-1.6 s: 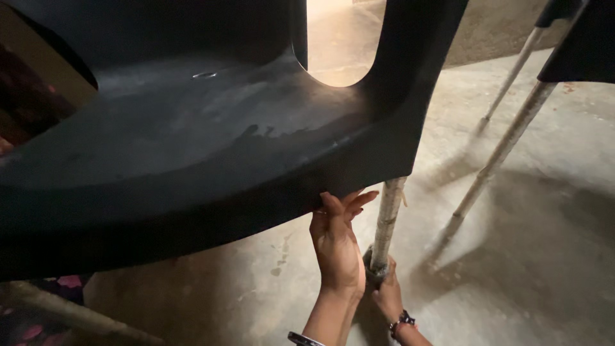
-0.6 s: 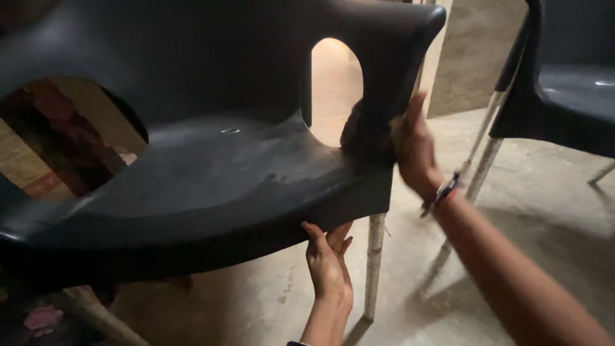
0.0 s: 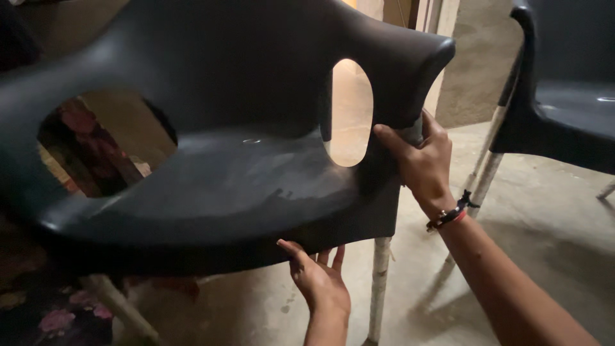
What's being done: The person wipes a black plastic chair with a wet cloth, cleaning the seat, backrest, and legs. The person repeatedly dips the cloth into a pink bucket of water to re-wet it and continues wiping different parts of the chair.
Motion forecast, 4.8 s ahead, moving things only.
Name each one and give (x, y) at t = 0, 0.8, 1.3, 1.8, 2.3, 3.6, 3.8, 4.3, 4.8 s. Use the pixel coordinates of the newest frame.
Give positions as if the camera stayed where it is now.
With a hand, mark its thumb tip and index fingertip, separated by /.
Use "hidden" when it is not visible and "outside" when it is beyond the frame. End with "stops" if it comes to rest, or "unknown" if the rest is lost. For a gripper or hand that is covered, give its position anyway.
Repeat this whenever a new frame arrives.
black plastic armchair: (250, 154) (283, 140) (260, 145) (262, 135) (243, 135) (224, 143) (221, 149) (230, 136) (231, 129)
grey-blue cleaning cloth: (411, 133) (342, 187) (332, 133) (299, 150) (317, 110) (208, 81) (212, 84) (285, 89) (312, 66)
left hand: (280, 244)/(294, 231) (202, 189)/(194, 196) (260, 136)/(322, 132) (278, 93)/(296, 64) (211, 111)/(238, 91) (96, 111)/(178, 63) (91, 113)/(175, 61) (112, 113)/(190, 70) (171, 115)/(247, 93)
right hand: (380, 129)/(391, 110) (310, 190)/(334, 160) (298, 170)/(328, 116) (269, 201)/(278, 146) (298, 112)/(284, 94) (177, 131)/(184, 93) (202, 135)/(201, 92) (267, 100)/(250, 62) (303, 61)/(304, 41)

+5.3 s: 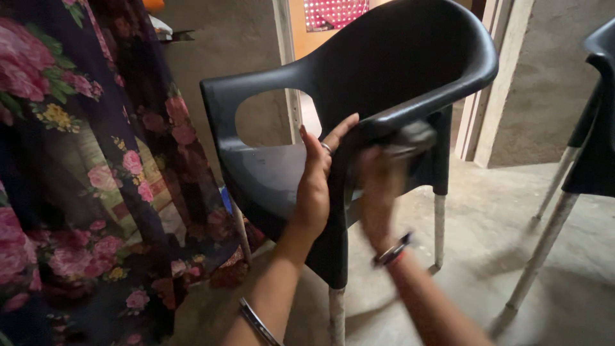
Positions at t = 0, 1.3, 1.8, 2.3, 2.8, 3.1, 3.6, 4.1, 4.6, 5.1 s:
black plastic armchair: (354, 142) (350, 150) (341, 149) (343, 149) (326, 152) stops
grey-blue cleaning cloth: (404, 142) (353, 215) (363, 184) (328, 207) (285, 198) (289, 167) (289, 188) (289, 200) (290, 211) (291, 210)
left hand: (300, 133)/(358, 114) (341, 155)/(343, 128) (341, 146)/(350, 125) (328, 156)/(322, 125) (262, 163)/(263, 137) (255, 166)/(261, 140) (243, 161)/(268, 152) (242, 157)/(260, 161) (247, 157)/(265, 167) (246, 157)/(262, 171)
right hand: (376, 153)/(374, 143) (349, 234)/(347, 222) (350, 201)/(350, 191) (328, 226)/(327, 217) (288, 221)/(281, 193) (293, 210)/(287, 184) (292, 216)/(286, 188) (290, 214)/(283, 184) (284, 219)/(281, 198) (289, 219)/(280, 204)

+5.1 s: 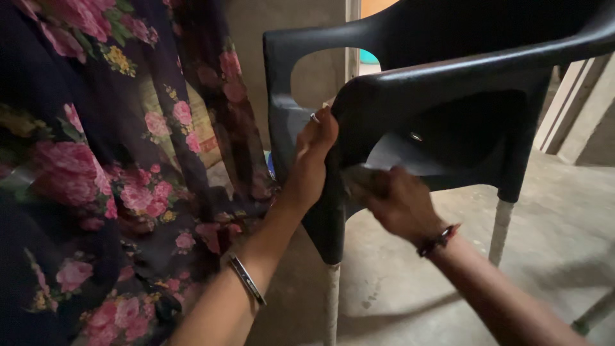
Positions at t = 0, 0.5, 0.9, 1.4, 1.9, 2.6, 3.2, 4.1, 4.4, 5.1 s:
black plastic armchair: (411, 123) (410, 126) (405, 123) (405, 128) (403, 132) (400, 130) (392, 133) (390, 135) (391, 133) (400, 131)
grey-blue cleaning cloth: (359, 182) (360, 196) (351, 217) (338, 225) (337, 228) (341, 243) (331, 236) (334, 238) (330, 258) (337, 224)
left hand: (325, 117)/(337, 135) (324, 118)/(339, 121) (322, 117)/(344, 111) (331, 120)/(344, 129) (332, 119)/(350, 114) (328, 122)/(347, 115) (326, 120)/(339, 128) (322, 122)/(336, 135) (321, 124)/(339, 121) (323, 116)/(342, 129)
right hand: (357, 190)/(348, 173) (358, 208)/(353, 197) (347, 219)/(347, 207) (347, 218)/(357, 210) (346, 211)/(352, 210) (353, 218)/(350, 213) (353, 205)/(350, 200) (350, 212)/(348, 208) (339, 233)/(343, 235) (345, 213)/(345, 209)

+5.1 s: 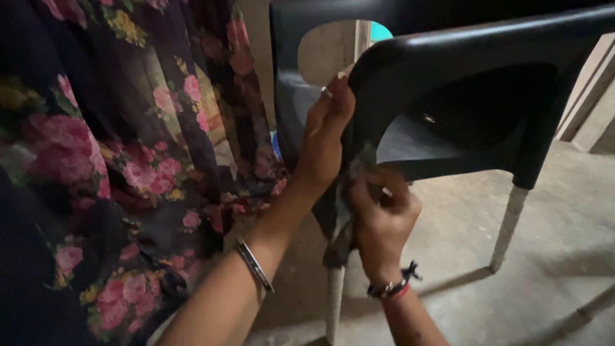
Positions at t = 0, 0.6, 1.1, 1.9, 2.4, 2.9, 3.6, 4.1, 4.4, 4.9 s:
grey-blue cleaning cloth: (349, 207) (349, 235) (353, 227) (360, 147) (341, 245) (355, 165) (361, 174) (363, 181) (369, 180) (367, 176)
left hand: (340, 88)/(359, 104) (340, 93)/(357, 103) (345, 92)/(358, 107) (344, 89)/(366, 86) (342, 92)/(363, 93) (341, 88)/(365, 79) (340, 88)/(356, 89) (339, 86)/(358, 84) (342, 91)/(364, 77) (338, 90)/(360, 82)
right hand: (357, 195)/(358, 191) (359, 203)/(357, 200) (363, 200)/(360, 198) (364, 143)/(370, 124) (361, 204)/(352, 197) (367, 141)/(366, 130) (360, 166)/(356, 143) (360, 145)/(365, 129) (367, 149)/(369, 134) (361, 139)/(395, 127)

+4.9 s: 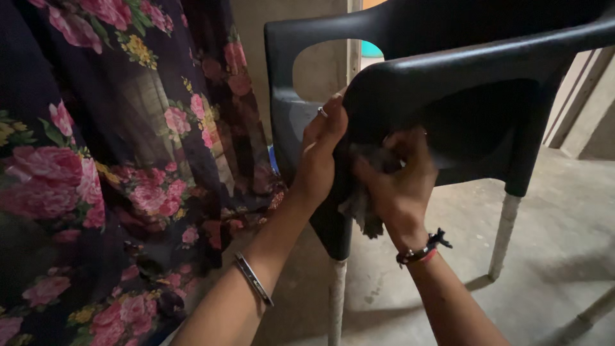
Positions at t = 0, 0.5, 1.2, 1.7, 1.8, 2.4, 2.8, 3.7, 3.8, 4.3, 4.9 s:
grey-blue cleaning cloth: (367, 190) (369, 178) (392, 168) (376, 181) (373, 179) (373, 187) (372, 185) (355, 236) (357, 246) (351, 243) (464, 167)
left hand: (336, 108)/(357, 99) (336, 106)/(358, 103) (337, 106)/(361, 93) (340, 105)/(356, 111) (338, 105)/(356, 115) (337, 104)/(352, 114) (338, 105)/(359, 106) (341, 108)/(359, 95) (340, 109)/(360, 92) (373, 142)/(367, 125) (371, 154)/(363, 138)
right hand: (360, 155)/(393, 142) (363, 154)/(394, 145) (389, 138)/(422, 133) (363, 154)/(395, 144) (360, 154)/(393, 146) (362, 157)/(392, 144) (363, 157)/(394, 145) (364, 203)/(365, 191) (363, 211)/(362, 200) (383, 199)/(392, 185) (446, 170)/(474, 151)

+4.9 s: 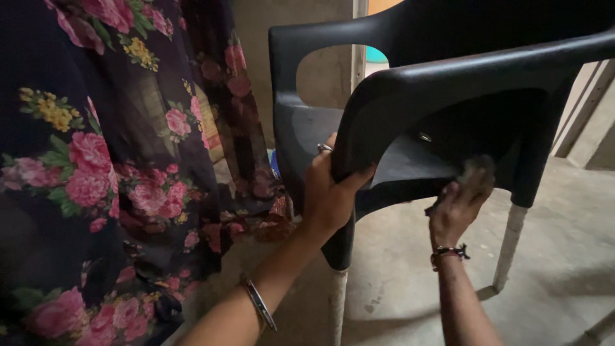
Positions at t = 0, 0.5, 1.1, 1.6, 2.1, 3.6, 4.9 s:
grey-blue cleaning cloth: (466, 180) (416, 187) (386, 207) (408, 198) (404, 195) (403, 209) (417, 210)
left hand: (373, 166)/(365, 150) (373, 170)/(362, 145) (372, 173)/(364, 153) (370, 175)/(360, 152) stops
right hand: (448, 182)/(476, 163) (392, 209)/(404, 186) (386, 214)/(397, 187) (395, 216)/(407, 187) (391, 209)/(401, 185) (414, 192)/(416, 189) (430, 182)/(432, 182)

